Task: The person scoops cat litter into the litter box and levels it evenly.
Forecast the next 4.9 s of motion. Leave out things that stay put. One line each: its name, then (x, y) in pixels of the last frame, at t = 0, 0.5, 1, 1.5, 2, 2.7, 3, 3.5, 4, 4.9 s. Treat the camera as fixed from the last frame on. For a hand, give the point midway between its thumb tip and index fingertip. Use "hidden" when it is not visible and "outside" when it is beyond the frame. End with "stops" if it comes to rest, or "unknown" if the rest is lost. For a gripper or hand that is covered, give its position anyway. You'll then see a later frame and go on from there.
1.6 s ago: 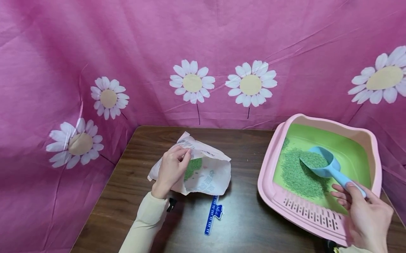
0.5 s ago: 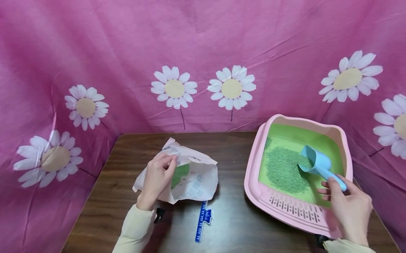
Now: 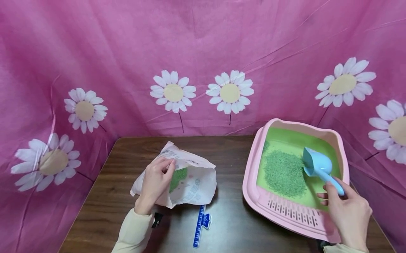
light blue plastic scoop: (320, 168) (320, 168) (323, 165) (324, 159) (304, 155) (262, 159) (245, 165) (232, 176) (227, 184) (229, 187)
right hand: (339, 182) (340, 182) (344, 180) (355, 179) (345, 182) (297, 187) (277, 192) (256, 203) (246, 212) (241, 217)

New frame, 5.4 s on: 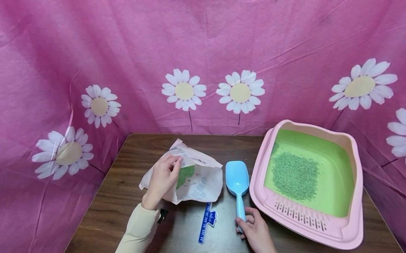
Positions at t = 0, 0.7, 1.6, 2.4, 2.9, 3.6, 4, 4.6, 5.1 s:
left hand: (185, 161) (185, 161) (186, 162) (193, 179) (200, 192) (203, 207) (194, 211) (181, 213) (176, 214)
right hand: (246, 216) (245, 215) (244, 219) (239, 196) (237, 180) (232, 171) (232, 174) (236, 180) (234, 179)

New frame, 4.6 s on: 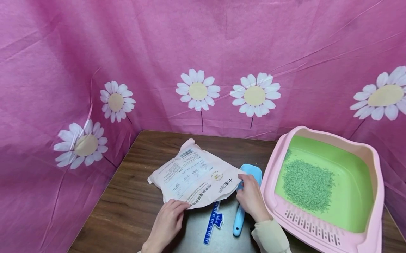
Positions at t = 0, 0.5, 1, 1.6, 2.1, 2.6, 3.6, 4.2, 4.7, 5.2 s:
left hand: (189, 212) (183, 212) (174, 212) (166, 205) (165, 205) (164, 206) (162, 203) (159, 204) (157, 202) (162, 204)
right hand: (245, 184) (243, 183) (241, 182) (238, 188) (237, 187) (234, 180) (232, 179) (229, 178) (228, 182) (223, 191)

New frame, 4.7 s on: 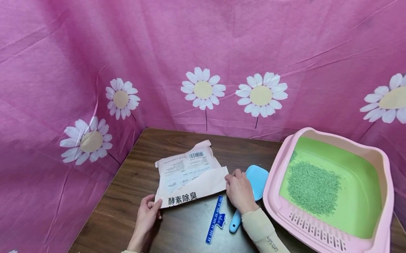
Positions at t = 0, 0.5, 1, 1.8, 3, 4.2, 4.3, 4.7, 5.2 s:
dark blue bag clip: (216, 220) (216, 220) (216, 220) (215, 219) (212, 222) (203, 226) (202, 226) (202, 223) (201, 218)
left hand: (160, 200) (165, 202) (165, 203) (165, 203) (166, 203) (167, 207) stops
right hand: (231, 183) (227, 191) (221, 215) (222, 223) (217, 222) (210, 230) (209, 230) (209, 227) (209, 221)

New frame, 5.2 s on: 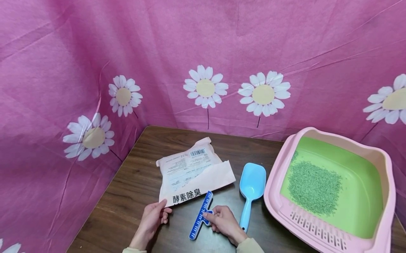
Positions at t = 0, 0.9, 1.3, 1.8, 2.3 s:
dark blue bag clip: (202, 216) (204, 198) (203, 195) (204, 193) (203, 191)
right hand: (210, 219) (211, 203) (211, 200) (210, 197) (209, 195)

